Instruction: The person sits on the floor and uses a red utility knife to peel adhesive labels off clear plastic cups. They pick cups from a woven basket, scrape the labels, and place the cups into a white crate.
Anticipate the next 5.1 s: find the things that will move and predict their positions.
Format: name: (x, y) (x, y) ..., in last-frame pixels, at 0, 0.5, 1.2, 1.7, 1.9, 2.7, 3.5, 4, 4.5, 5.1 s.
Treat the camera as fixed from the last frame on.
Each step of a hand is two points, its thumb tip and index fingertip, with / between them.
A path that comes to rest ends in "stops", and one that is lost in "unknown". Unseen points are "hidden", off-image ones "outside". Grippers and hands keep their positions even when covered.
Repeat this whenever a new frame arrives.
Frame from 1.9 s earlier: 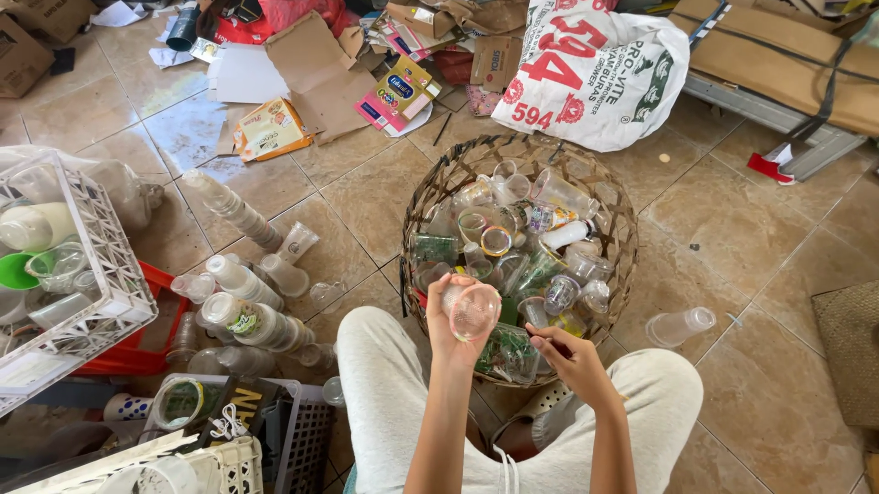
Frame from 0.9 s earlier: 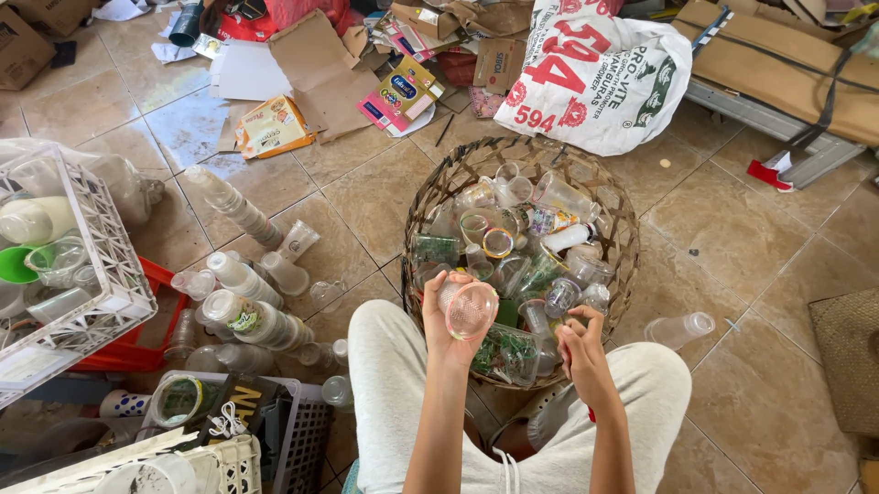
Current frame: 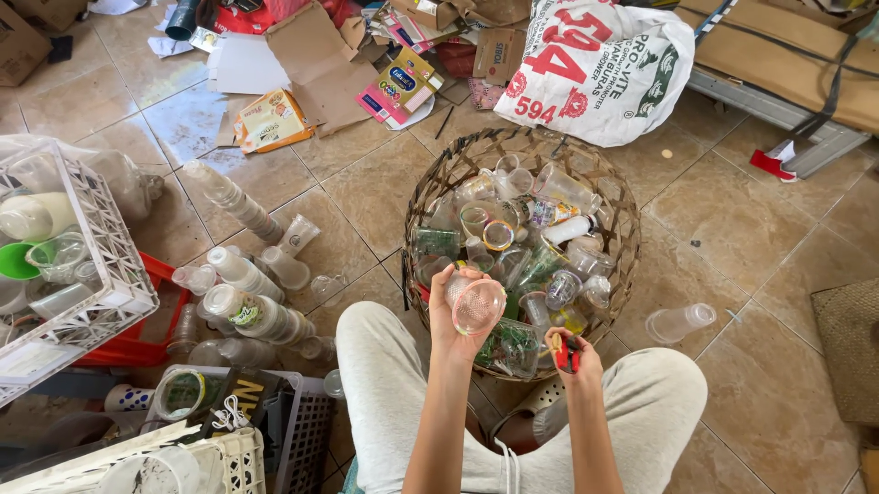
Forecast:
clear plastic cup: (475, 302) (495, 298) (508, 309) (507, 308) (510, 315) (513, 323) (520, 320) (514, 291) (518, 299) (492, 316)
red utility knife: (569, 355) (568, 369) (550, 364) (583, 360) (554, 356) (560, 352) (562, 356) (584, 363) (566, 365) (546, 365)
left hand: (448, 269)/(456, 273) (474, 276)/(478, 266) (488, 287)/(492, 274) (486, 280)/(493, 276) (496, 286)/(498, 281) (506, 290)/(515, 287) (520, 284)/(542, 281) (489, 283)/(513, 256) (497, 294)/(491, 245) (497, 301)/(466, 284)
right hand: (577, 334)/(575, 337) (576, 349)/(570, 333) (524, 357)/(528, 347) (557, 353)/(561, 356) (533, 356)/(533, 347) (539, 353)/(545, 352) (543, 366)/(547, 358) (560, 355)/(565, 352) (540, 361)/(547, 357) (526, 361)/(532, 356)

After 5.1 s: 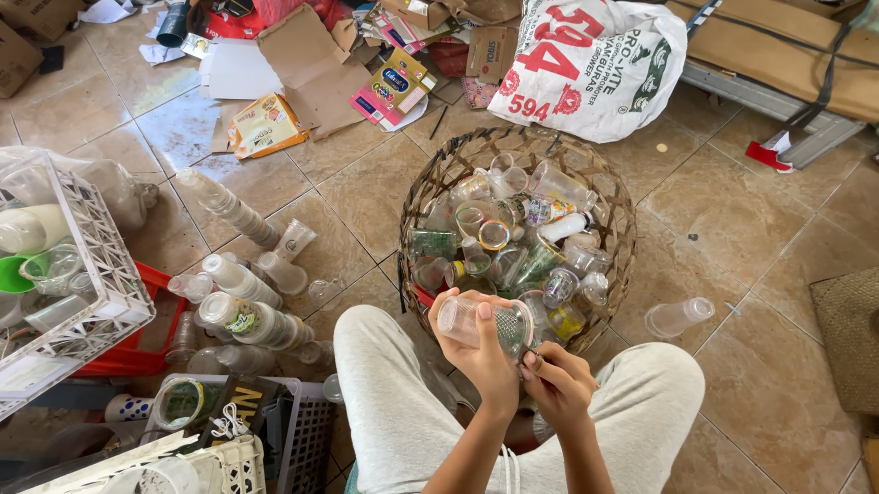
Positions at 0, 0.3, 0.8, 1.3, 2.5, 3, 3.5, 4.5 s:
clear plastic cup: (483, 322) (488, 321) (490, 320) (488, 318) (514, 316) (509, 316) (515, 321) (502, 321)
left hand: (488, 307)/(457, 291) (494, 303)/(463, 289) (496, 304)/(466, 290) (494, 304)/(464, 287) (518, 303)/(505, 284) (515, 302)/(497, 288) (520, 304)/(504, 288) (518, 311)/(488, 292)
right hand: (520, 366)/(525, 361) (523, 361)/(530, 352) (521, 359)/(525, 350) (528, 349)/(532, 355) (524, 364)/(528, 353) (520, 355)/(527, 347) (533, 359)/(536, 349) (533, 356)/(534, 347)

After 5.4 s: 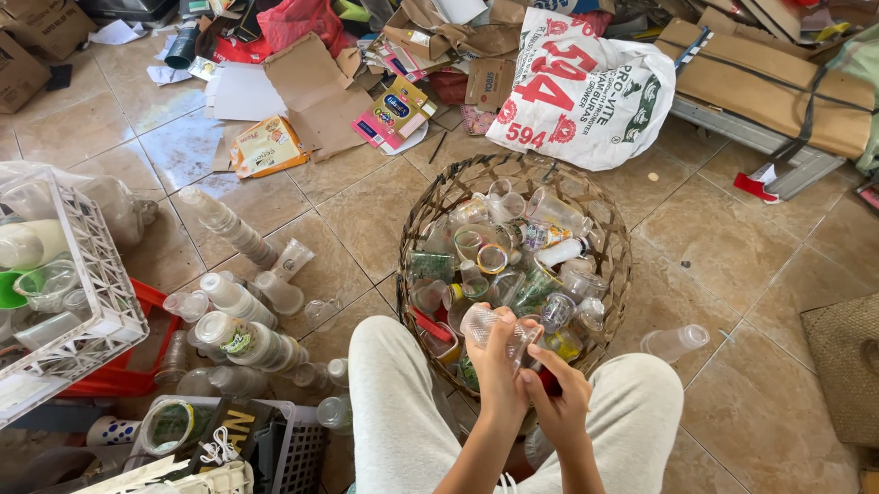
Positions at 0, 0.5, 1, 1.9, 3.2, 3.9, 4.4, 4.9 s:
clear plastic cup: (500, 336) (496, 350) (507, 370) (515, 360) (521, 349) (525, 348) (522, 346) (518, 338)
red utility knife: (545, 376) (570, 389) (579, 395) (569, 399) (558, 390) (556, 393) (557, 388) (576, 372)
left hand: (508, 321)/(487, 303) (515, 338)/(475, 317) (534, 357)/(491, 348) (533, 349)/(500, 324) (538, 339)/(507, 302) (540, 344)/(519, 305) (536, 341)/(519, 306) (526, 332)/(512, 297)
right hand: (523, 374)/(533, 349) (541, 386)/(542, 373) (550, 384)/(553, 376) (554, 398)/(558, 386) (547, 395)/(565, 363) (554, 401)/(561, 366) (548, 398)/(551, 366) (561, 367)/(566, 342)

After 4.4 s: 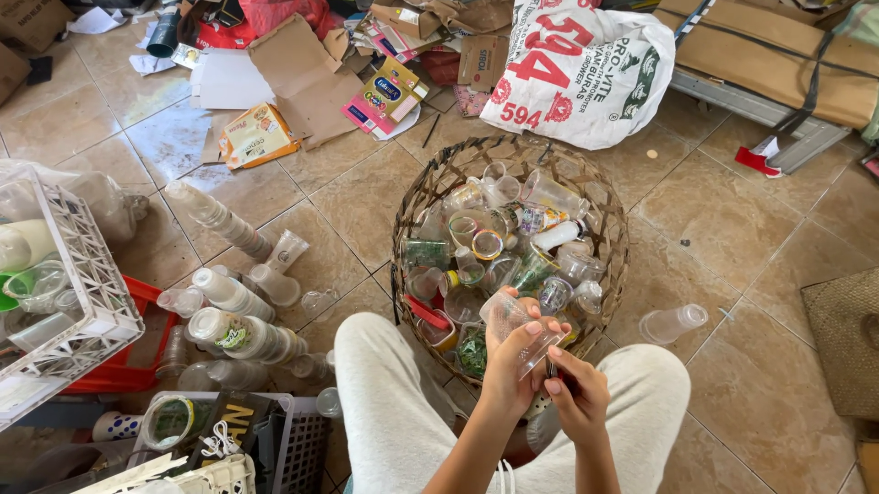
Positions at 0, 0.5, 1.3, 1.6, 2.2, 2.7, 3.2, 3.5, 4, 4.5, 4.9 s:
clear plastic cup: (519, 332) (514, 324) (467, 308) (481, 311) (497, 308) (535, 320) (540, 330) (537, 327) (526, 330) stops
red utility knife: (555, 373) (574, 356) (573, 340) (566, 348) (569, 361) (561, 376) (558, 388) (558, 385) (556, 379) stops
left hand: (532, 328)/(515, 291) (523, 318)/(508, 283) (463, 293)/(454, 275) (467, 289)/(469, 276) (460, 286)/(486, 274) (533, 318)/(528, 285) (544, 329)/(541, 294) (547, 328)/(536, 296) (538, 329)/(529, 306) (540, 329)/(538, 311) (539, 329)/(535, 312)
right hand: (546, 383)/(549, 351) (560, 351)/(565, 327) (551, 327)/(554, 342) (540, 338)/(552, 327) (553, 359)/(554, 333) (540, 370)/(547, 352) (531, 380)/(540, 372) (533, 374)/(541, 364) stops

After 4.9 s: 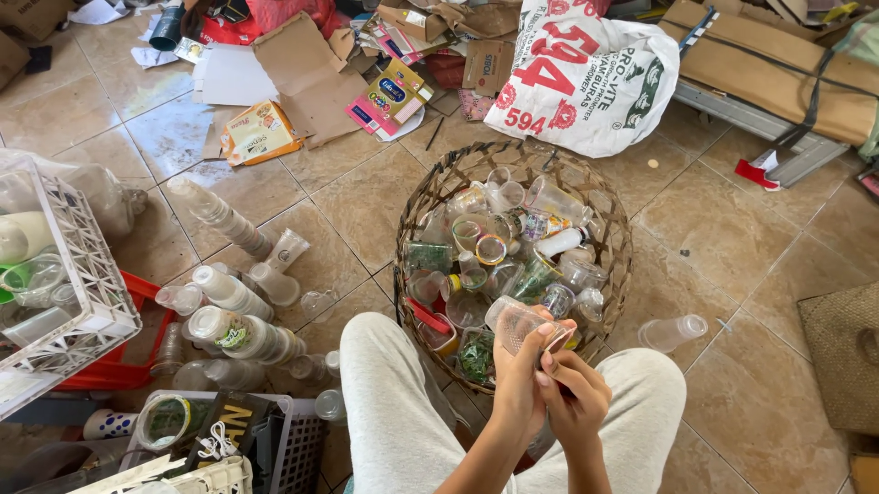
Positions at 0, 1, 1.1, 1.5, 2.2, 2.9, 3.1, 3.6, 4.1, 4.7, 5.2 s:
clear plastic cup: (527, 331) (528, 331) (528, 331) (525, 327) (518, 323) (519, 332) (519, 331) (508, 323) stops
red utility knife: (559, 380) (571, 381) (579, 373) (563, 380) (560, 367) (580, 371) (579, 386) (600, 393) (609, 420) (603, 436) (598, 425)
left hand: (545, 330)/(541, 314) (548, 330)/(546, 315) (555, 329)/(546, 312) (547, 328)/(540, 309) (539, 320)/(528, 302) (542, 331)/(527, 305) (535, 328)/(529, 310) (507, 311)/(514, 299) (506, 309)/(513, 299) (502, 306)/(503, 297) (504, 306)/(511, 297)
right hand: (537, 373)/(541, 364) (543, 374)/(547, 362) (554, 361)/(555, 357) (538, 374)/(543, 363) (533, 360)/(534, 354) (554, 353)/(554, 346) (547, 377)/(554, 366) (635, 365)/(625, 342) (678, 369)/(647, 368) (655, 390)/(642, 389) (646, 383)/(636, 385)

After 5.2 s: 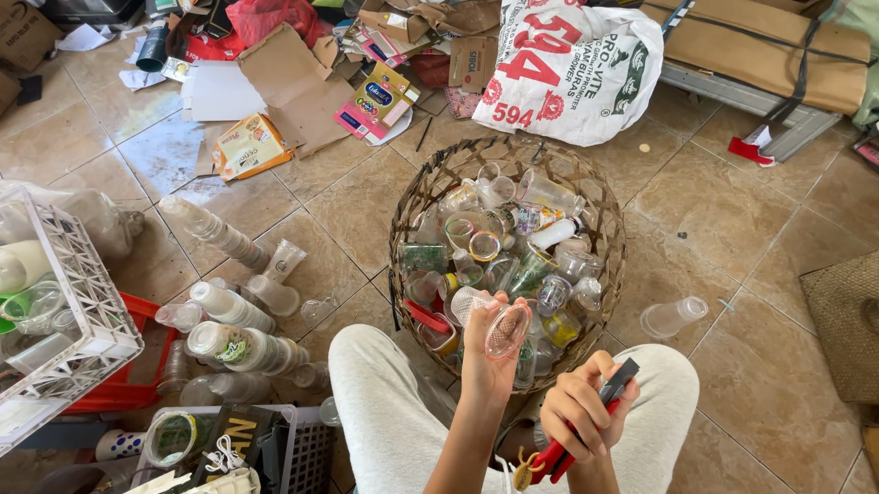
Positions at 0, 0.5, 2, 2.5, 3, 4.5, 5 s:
red utility knife: (586, 423) (587, 425) (577, 436) (580, 437) (566, 461) (548, 424) (557, 425)
left hand: (490, 308)/(498, 298) (493, 312)/(488, 295) (488, 307)/(488, 292) stops
right hand: (632, 378)/(622, 380) (636, 382)/(624, 384) (611, 385)/(607, 330) (614, 381)/(592, 332) (630, 384)/(582, 402) (567, 380)/(565, 385) (576, 399)/(580, 399)

